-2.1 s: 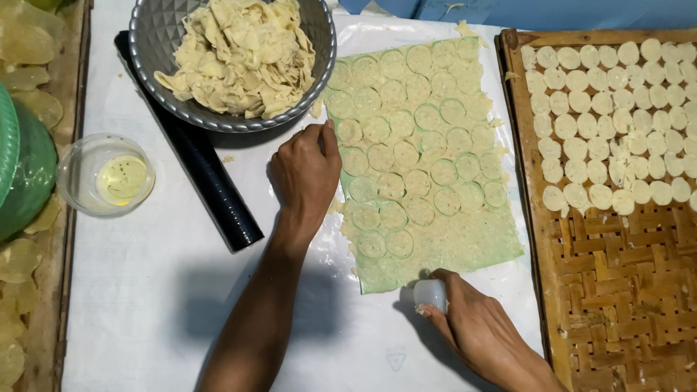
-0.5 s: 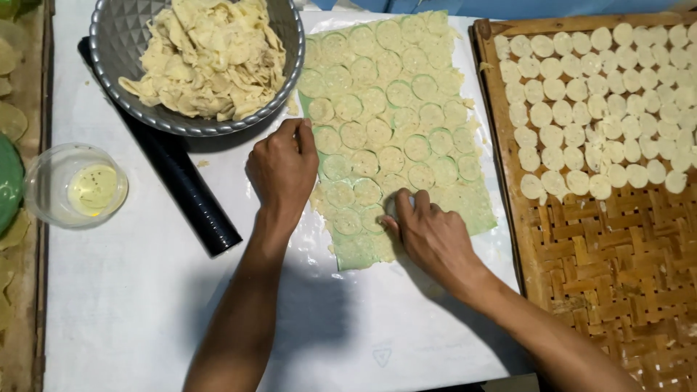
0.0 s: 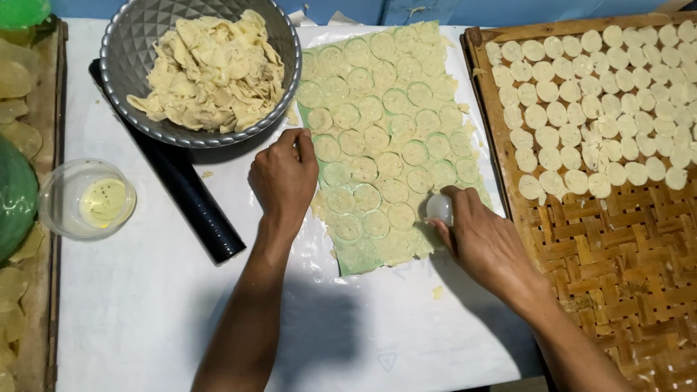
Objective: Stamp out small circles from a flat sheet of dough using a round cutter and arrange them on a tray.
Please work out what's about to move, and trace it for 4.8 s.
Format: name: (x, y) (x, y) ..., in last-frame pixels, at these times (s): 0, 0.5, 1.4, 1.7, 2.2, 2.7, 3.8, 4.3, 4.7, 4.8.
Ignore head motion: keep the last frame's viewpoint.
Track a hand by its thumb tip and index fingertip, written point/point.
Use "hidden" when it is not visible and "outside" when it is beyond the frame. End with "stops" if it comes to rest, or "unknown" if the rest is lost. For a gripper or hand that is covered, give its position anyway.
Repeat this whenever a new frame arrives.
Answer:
small white round cutter: (439, 209) (422, 203) (418, 201) (419, 203) (466, 199) (450, 199) (484, 196) (471, 195) stops
right hand: (434, 219)/(445, 200) (414, 214)/(429, 199) (411, 215)/(424, 198) (412, 214)/(426, 203) (463, 208)/(475, 191) (435, 207)/(458, 201) (480, 208)/(491, 187) (463, 209)/(477, 191) (463, 199)/(481, 192) (462, 204)/(482, 194)

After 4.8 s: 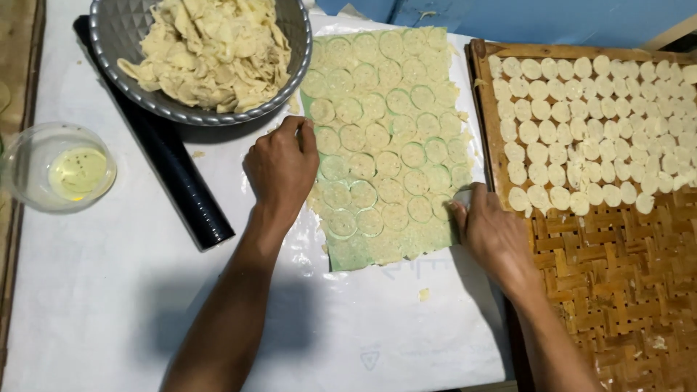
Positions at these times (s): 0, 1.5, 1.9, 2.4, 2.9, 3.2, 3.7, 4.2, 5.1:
small white round cutter: (463, 199) (385, 246) (372, 247) (370, 249) (407, 245) (397, 240) (397, 237) (433, 232) (469, 228)
right hand: (453, 209)/(471, 200) (378, 261)/(394, 232) (362, 257)/(385, 242) (363, 261)/(383, 241) (400, 257)/(419, 232) (387, 251)/(407, 231) (388, 249)/(408, 228) (426, 243)/(441, 221) (461, 234)/(472, 214)

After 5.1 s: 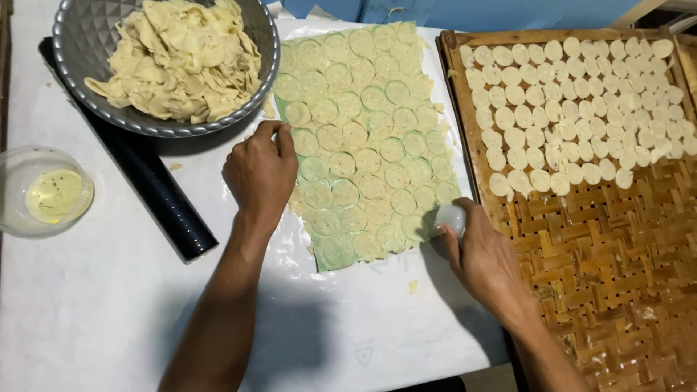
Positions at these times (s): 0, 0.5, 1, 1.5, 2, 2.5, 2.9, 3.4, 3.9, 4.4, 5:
small white round cutter: (450, 220) (432, 218) (427, 217) (470, 213) (451, 214) (459, 223) (450, 257) (446, 252) stops
green mat with flat dough sheet: (365, 146) (365, 146) (365, 146) (365, 146) (365, 146) (365, 146) (365, 144) (388, 150) (407, 150) (403, 152) (428, 152)
left hand: (281, 131)/(281, 131) (281, 130)/(280, 131) (279, 130)/(279, 130) (280, 131)/(280, 132) (280, 130)/(279, 131) (269, 126)/(271, 123) (272, 110)/(281, 136) (291, 107)/(296, 118) (311, 115)/(312, 120) (317, 118)/(317, 126) (358, 122)/(365, 123)
right hand: (443, 227)/(453, 206) (420, 225)/(437, 213) (419, 227)/(435, 214) (467, 220)/(479, 206) (444, 218)/(462, 211) (455, 230)/(467, 217) (448, 273)/(470, 236) (451, 266)/(475, 233) (451, 261)/(480, 233) (459, 271)/(483, 243) (469, 317)/(466, 293)

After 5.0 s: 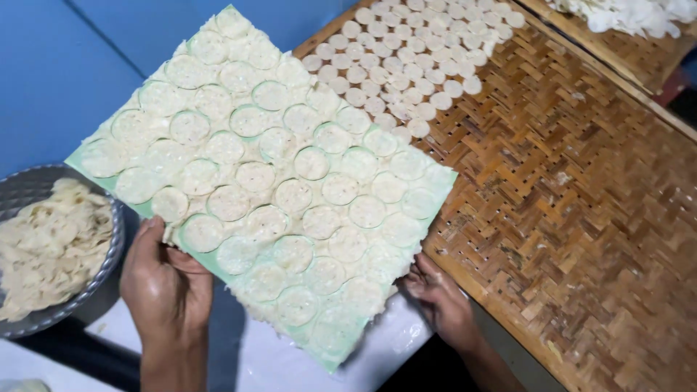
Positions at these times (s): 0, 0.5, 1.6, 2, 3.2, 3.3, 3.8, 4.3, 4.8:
green mat with flat dough sheet: (267, 185) (471, 177) (492, 201) (496, 215) (523, 199) (522, 201) (525, 201) (501, 195) (461, 213)
left hand: (161, 220)/(158, 222) (391, 158)/(394, 157) (418, 211)/(425, 209) (352, 222)/(357, 205) (324, 186)/(309, 191) (290, 199)/(296, 179) (468, 264)/(475, 256) (459, 238)/(461, 224) (404, 248)/(373, 257)
right hand: (421, 290)/(420, 261) (524, 317)/(525, 303) (453, 286)/(446, 268) (459, 278)/(497, 252) (490, 254)/(513, 246) (489, 253)/(516, 243) (474, 265)/(489, 251) (433, 311)/(453, 278) (580, 334)/(581, 294)

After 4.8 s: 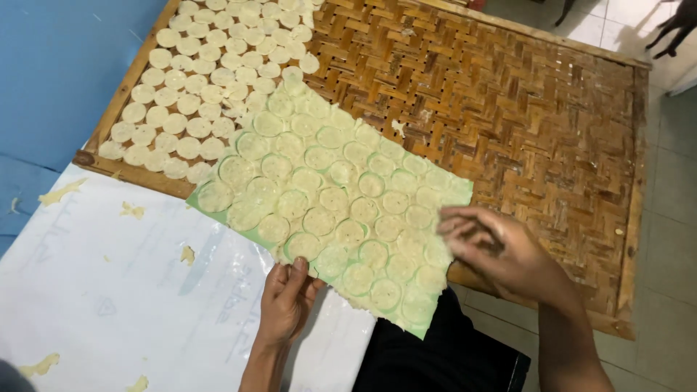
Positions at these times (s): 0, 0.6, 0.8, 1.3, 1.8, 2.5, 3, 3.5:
green mat with flat dough sheet: (332, 201) (311, 225) (316, 229) (314, 235) (300, 223) (292, 230) (285, 215) (293, 202)
small dough circle: hidden (355, 172) (352, 173) (338, 175) (272, 92) (270, 82) (277, 71) (281, 63)
left hand: (302, 262)/(282, 288) (306, 285)/(307, 307) (311, 293)/(317, 287) (308, 302)/(304, 325) (279, 282)/(286, 290) (255, 286)/(259, 274) (252, 274)/(252, 248) (247, 262)/(267, 251)
right hand: (452, 248)/(440, 215) (356, 182)/(352, 167) (352, 186)/(351, 173) (349, 182)/(350, 160) (287, 96)/(291, 87) (277, 81)/(278, 73) (284, 70)/(284, 48) (351, 144)/(347, 117)

